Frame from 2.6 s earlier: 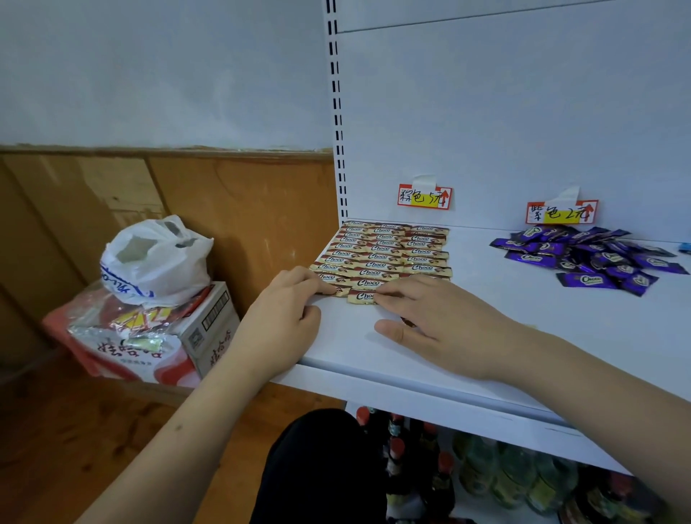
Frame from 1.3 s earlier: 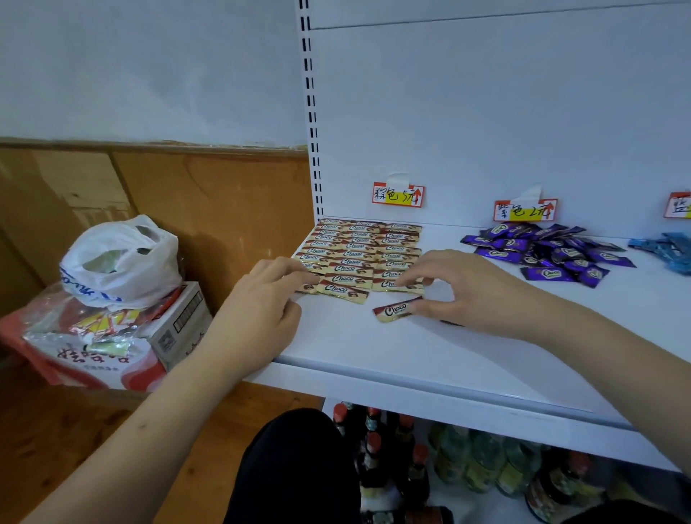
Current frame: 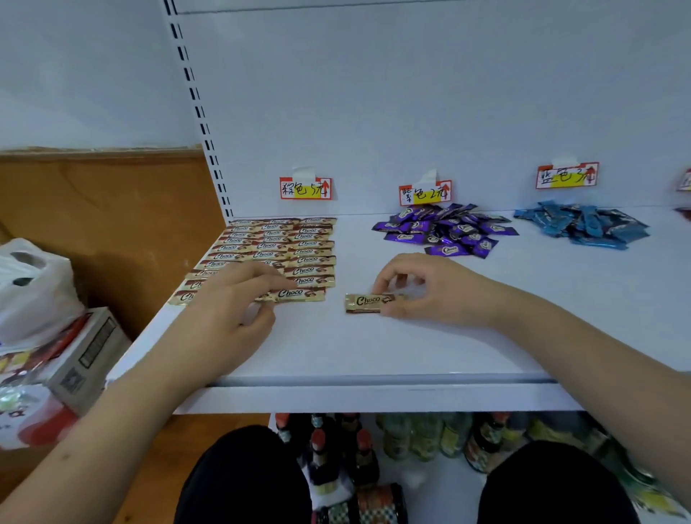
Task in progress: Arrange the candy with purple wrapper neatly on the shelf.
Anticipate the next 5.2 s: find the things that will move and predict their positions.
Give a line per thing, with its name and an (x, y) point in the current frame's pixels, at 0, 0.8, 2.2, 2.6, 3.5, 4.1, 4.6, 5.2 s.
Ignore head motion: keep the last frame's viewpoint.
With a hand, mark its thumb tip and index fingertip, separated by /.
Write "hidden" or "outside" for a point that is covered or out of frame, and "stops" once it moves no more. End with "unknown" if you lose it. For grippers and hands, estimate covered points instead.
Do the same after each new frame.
cream and brown Choco bar: (374, 303) (301, 323) (196, 308) (205, 308) stops
purple Choco candy: hidden hidden hidden hidden hidden (454, 213) (414, 210) (414, 212)
purple Choco candy: hidden hidden hidden hidden hidden (462, 245) (461, 231) (458, 215)
left hand: (272, 297)/(296, 284) (293, 334)/(317, 309) (194, 314)/(220, 288) (349, 224)/(372, 216) (433, 229)/(436, 221) (420, 229)/(428, 232) (424, 215)/(426, 211) (416, 217)/(424, 198)
right hand: (380, 310)/(377, 297) (392, 277)/(396, 272) (400, 271)/(401, 274) (450, 210)/(445, 200) (460, 238)/(455, 222) (472, 213)/(463, 207) (454, 235)/(453, 222) (458, 212)/(451, 209)

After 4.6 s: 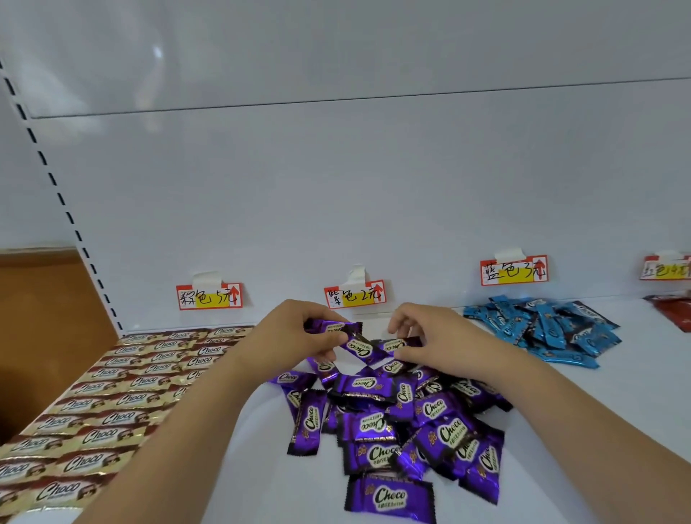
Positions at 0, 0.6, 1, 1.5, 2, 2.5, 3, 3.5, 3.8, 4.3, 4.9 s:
purple Choco candy: (333, 326) (335, 326) (335, 321) (330, 325) (334, 340) (326, 336) (310, 327) (309, 325) hidden hidden hidden
purple Choco candy: (397, 345) (391, 327) (386, 320) (384, 321) (410, 321) (384, 329) (342, 323) (337, 323) (343, 323) stops
purple Choco candy: (362, 348) (362, 348) (362, 348) (362, 348) (362, 348) (362, 348) (362, 348) (362, 348) (362, 348) (370, 342) (382, 320)
purple Choco candy: (324, 368) (324, 368) (324, 368) (324, 368) (324, 368) (324, 368) (324, 368) (324, 368) (324, 368) (328, 363) (335, 321)
left hand: (345, 333)/(349, 326) (338, 332)/(346, 308) (336, 319)/(332, 299) (328, 308)/(336, 314) (307, 332)/(337, 333) (297, 339)/(333, 332) (284, 342)/(311, 318) (284, 342)/(312, 319) (325, 348)/(336, 332) (328, 368)/(325, 349) (334, 306)/(335, 317)
right hand: (389, 351)/(387, 333) (391, 322)/(383, 318) (396, 317)/(392, 310) (398, 317)/(391, 311) (413, 306)/(418, 311) (411, 330)/(379, 329) (356, 338)/(352, 338) (343, 336)/(331, 329) (358, 333)/(363, 330) (368, 352)/(363, 333) (380, 313)/(376, 309)

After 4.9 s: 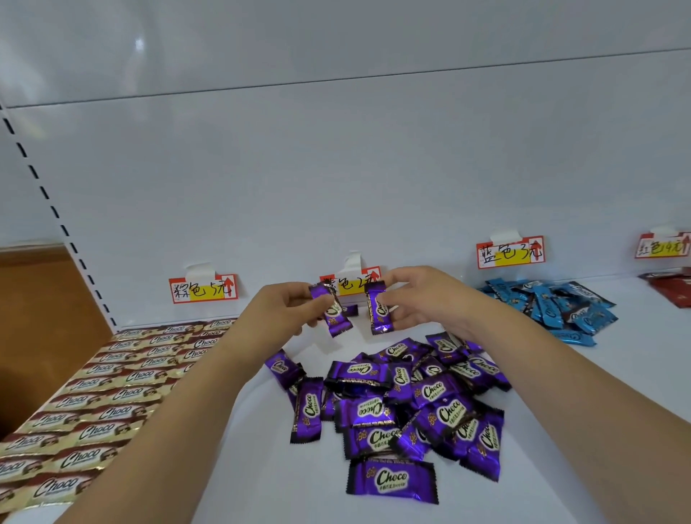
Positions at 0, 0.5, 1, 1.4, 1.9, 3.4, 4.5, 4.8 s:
purple Choco candy: (379, 307) (382, 304) (384, 309) (388, 316) (379, 311) (372, 307) (364, 310) (364, 310)
purple Choco candy: (331, 309) (321, 312) (331, 327) (333, 333) (331, 337) (300, 333) stops
purple Choco candy: (358, 373) (358, 373) (358, 373) (358, 373) (358, 373) (358, 373) (364, 366) (373, 339)
left hand: (330, 294)/(331, 305) (326, 302)/(334, 303) (338, 334)/(349, 310) (340, 335)/(347, 311) (337, 339)/(337, 314) (296, 334)/(303, 311) (306, 362)/(286, 355) (296, 347)/(290, 355)
right hand: (377, 299)/(373, 296) (380, 279)/(379, 290) (391, 315)/(374, 294) (389, 313)/(380, 310) (384, 306)/(377, 295) (380, 311)/(377, 317) (343, 375)/(348, 360) (343, 326)/(352, 335)

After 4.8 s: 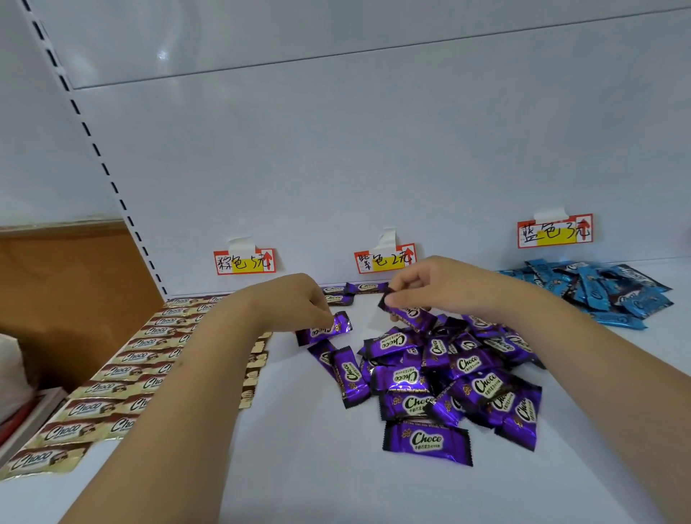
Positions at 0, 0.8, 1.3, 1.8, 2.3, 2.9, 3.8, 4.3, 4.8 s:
purple Choco candy: (325, 328) (361, 275) (369, 291) (367, 293) (371, 293) (377, 303) (376, 297) stops
purple Choco candy: (408, 312) (416, 265) (410, 289) (403, 315) (415, 278) (414, 302) (410, 303) (415, 304) (416, 293)
left hand: (333, 318)/(326, 326) (361, 264)/(366, 273) (365, 287)/(369, 273) (362, 279)/(357, 279) (363, 297)/(367, 283) (370, 306)/(368, 281) (343, 299)/(349, 293) (341, 290)/(358, 283) (328, 292)/(358, 295)
right hand: (379, 299)/(387, 308) (414, 270)/(412, 248) (386, 301)/(389, 292) (400, 314)/(396, 307) (421, 273)/(414, 266) (413, 302)/(411, 294) (392, 300)/(384, 298) (416, 302)/(415, 292) (424, 291)/(421, 288)

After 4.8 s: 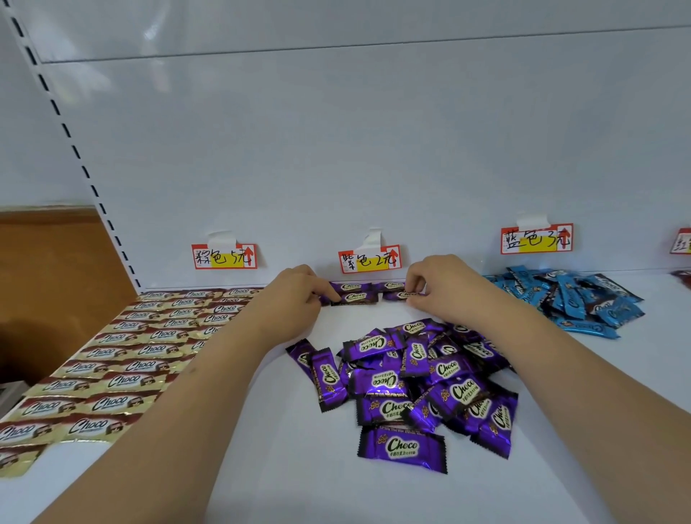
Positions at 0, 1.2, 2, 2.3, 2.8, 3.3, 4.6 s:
purple Choco candy: (328, 378) (328, 379) (338, 286) (340, 283) (332, 291) (327, 299) (317, 323)
purple Choco candy: (370, 345) (369, 347) (386, 297) (387, 280) (383, 271) (380, 281) (368, 315)
left hand: (310, 291)/(340, 295) (329, 365)/(328, 339) (335, 280)/(338, 289) (337, 273)/(343, 281) (334, 293)/(346, 281) (329, 304)/(339, 298) (318, 325)/(324, 314)
right hand: (407, 294)/(404, 291) (356, 341)/(353, 333) (378, 287)/(375, 284) (385, 267)/(384, 264) (394, 275)/(386, 257) (388, 291)/(375, 271) (377, 314)/(367, 309)

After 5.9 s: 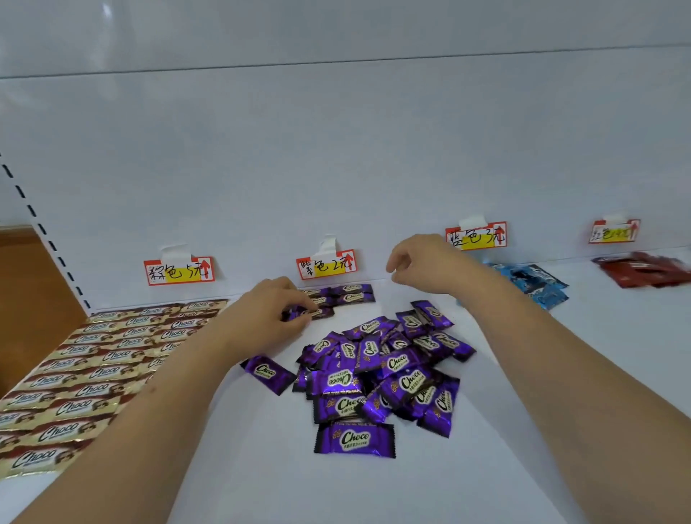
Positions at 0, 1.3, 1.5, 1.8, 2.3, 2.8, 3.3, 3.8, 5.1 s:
purple Choco candy: (294, 313) hidden hidden hidden hidden hidden hidden hidden (264, 324)
purple Choco candy: (369, 327) (338, 309) (336, 315) (334, 317) (322, 325) (320, 334) (320, 333) (313, 329) hidden
purple Choco candy: (431, 314) (369, 308) (377, 333) (378, 301) (366, 300) (370, 325) (379, 321) (364, 321) (363, 311)
left hand: (312, 314)/(322, 305) (341, 299)/(347, 303) (331, 313)/(345, 304) (338, 330)/(348, 304) (330, 335)/(340, 317) (325, 341)/(329, 326) (323, 339)/(326, 328) (317, 335)/(315, 325) (392, 356)/(378, 345)
right hand: (394, 273)/(387, 271) (374, 292)/(376, 294) (380, 318)/(381, 317) (385, 293)/(378, 289) (372, 292)/(369, 290) (376, 311)/(364, 302) (365, 296)/(380, 300) (365, 325)/(361, 312) (415, 347)/(423, 331)

